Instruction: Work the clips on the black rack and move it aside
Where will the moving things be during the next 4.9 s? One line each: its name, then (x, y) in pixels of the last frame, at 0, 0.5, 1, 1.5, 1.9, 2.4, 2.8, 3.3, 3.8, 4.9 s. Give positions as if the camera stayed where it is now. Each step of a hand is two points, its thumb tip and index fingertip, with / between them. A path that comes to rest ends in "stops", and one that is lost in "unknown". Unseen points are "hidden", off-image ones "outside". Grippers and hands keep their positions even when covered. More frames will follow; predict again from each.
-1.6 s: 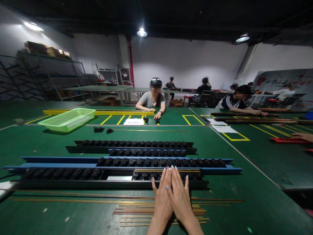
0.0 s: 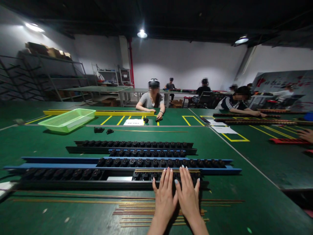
right hand: (176, 181)/(179, 168) (180, 180)/(184, 168) (182, 181)/(187, 168) (183, 180)/(190, 167) (184, 180)/(192, 167) (187, 179)/(194, 167) (187, 179)/(194, 168) (183, 180)/(189, 167) (178, 182)/(183, 168) (170, 186)/(174, 170)

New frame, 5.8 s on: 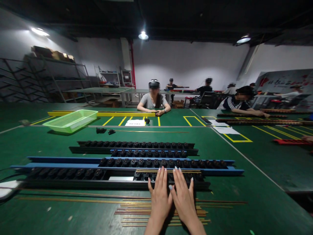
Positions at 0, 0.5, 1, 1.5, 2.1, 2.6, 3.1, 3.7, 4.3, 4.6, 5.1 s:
left hand: (168, 186)/(167, 170) (164, 184)/(163, 169) (159, 180)/(156, 167) (154, 179)/(151, 166) (147, 176)/(142, 165) (149, 177)/(146, 166) (153, 179)/(151, 167) (159, 181)/(158, 167) (164, 184)/(163, 169) (164, 184)/(163, 169) (167, 185)/(169, 170)

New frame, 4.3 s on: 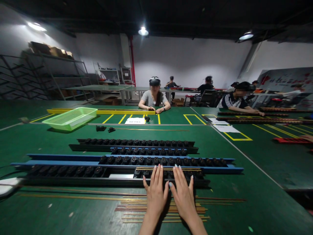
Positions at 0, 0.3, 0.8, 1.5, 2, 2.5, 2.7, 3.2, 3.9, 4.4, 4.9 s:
left hand: (164, 181)/(163, 167) (164, 181)/(163, 167) (167, 183)/(169, 168) (169, 185)/(172, 169) stops
right hand: (170, 182)/(173, 167) (170, 183)/(173, 168) (171, 183)/(173, 168) (173, 182)/(177, 167) (180, 179)/(183, 165) (186, 178)/(189, 165) (186, 178)/(189, 165) (189, 177)/(195, 165) (187, 178)/(196, 166) (182, 179)/(186, 165) (178, 180)/(183, 166)

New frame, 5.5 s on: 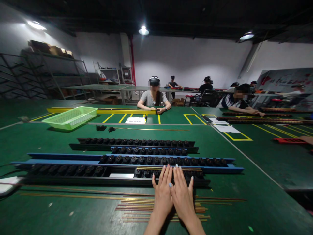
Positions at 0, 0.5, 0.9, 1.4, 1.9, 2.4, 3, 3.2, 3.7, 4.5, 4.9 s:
left hand: (170, 184)/(173, 169) (170, 183)/(172, 169) (167, 182)/(167, 167) (165, 181)/(162, 167) (160, 178)/(157, 165) (155, 176)/(150, 164) (149, 174)/(144, 163) (148, 174)/(144, 163) (144, 174)/(139, 163) (151, 175)/(149, 163) (155, 176)/(152, 164)

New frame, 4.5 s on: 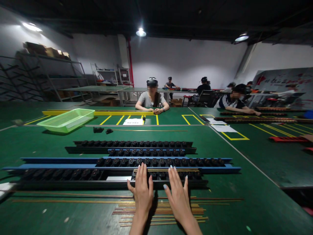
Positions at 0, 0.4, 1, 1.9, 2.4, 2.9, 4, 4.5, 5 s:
left hand: (149, 177)/(146, 165) (152, 178)/(149, 166) (160, 181)/(157, 167) (165, 185)/(166, 169) stops
right hand: (165, 185)/(168, 169) (165, 185)/(168, 169) (165, 185)/(168, 169) (165, 185)/(168, 169) (167, 185)/(169, 169) (172, 183)/(175, 168) (182, 179)/(188, 166) stops

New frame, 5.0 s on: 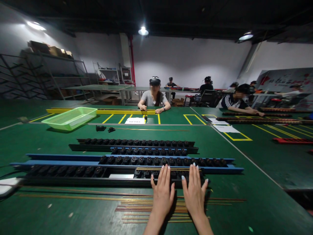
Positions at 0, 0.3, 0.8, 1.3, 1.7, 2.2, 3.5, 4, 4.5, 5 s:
left hand: (170, 183)/(170, 169) (169, 183)/(170, 168) (169, 183)/(170, 168) (169, 183)/(170, 168) (170, 183)/(171, 168) (168, 183)/(171, 168) (156, 177)/(153, 164) (152, 176)/(149, 164) (151, 176)/(146, 164) (153, 176)/(149, 164)
right hand: (184, 179)/(191, 166) (182, 179)/(188, 166) (178, 179)/(182, 166) (175, 181)/(180, 167) (170, 183)/(174, 168) (167, 184)/(171, 168) (169, 183)/(173, 168) (169, 183)/(172, 168) unknown

